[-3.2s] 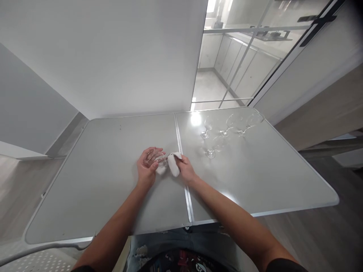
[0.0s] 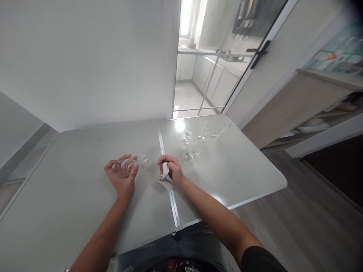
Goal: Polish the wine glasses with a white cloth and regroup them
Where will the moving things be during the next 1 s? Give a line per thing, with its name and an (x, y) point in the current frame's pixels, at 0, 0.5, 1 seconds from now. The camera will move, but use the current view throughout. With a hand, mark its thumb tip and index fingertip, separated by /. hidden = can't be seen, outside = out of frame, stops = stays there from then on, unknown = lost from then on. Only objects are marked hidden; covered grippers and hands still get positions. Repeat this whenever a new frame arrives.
clear wine glass: (128, 165) (142, 170) (221, 148)
white cloth: (166, 176) (161, 183) (216, 172)
left hand: (140, 166)/(121, 162) (149, 181)/(139, 160) (148, 166)/(139, 176)
right hand: (163, 163)/(158, 164) (154, 169)/(154, 168) (217, 153)/(215, 154)

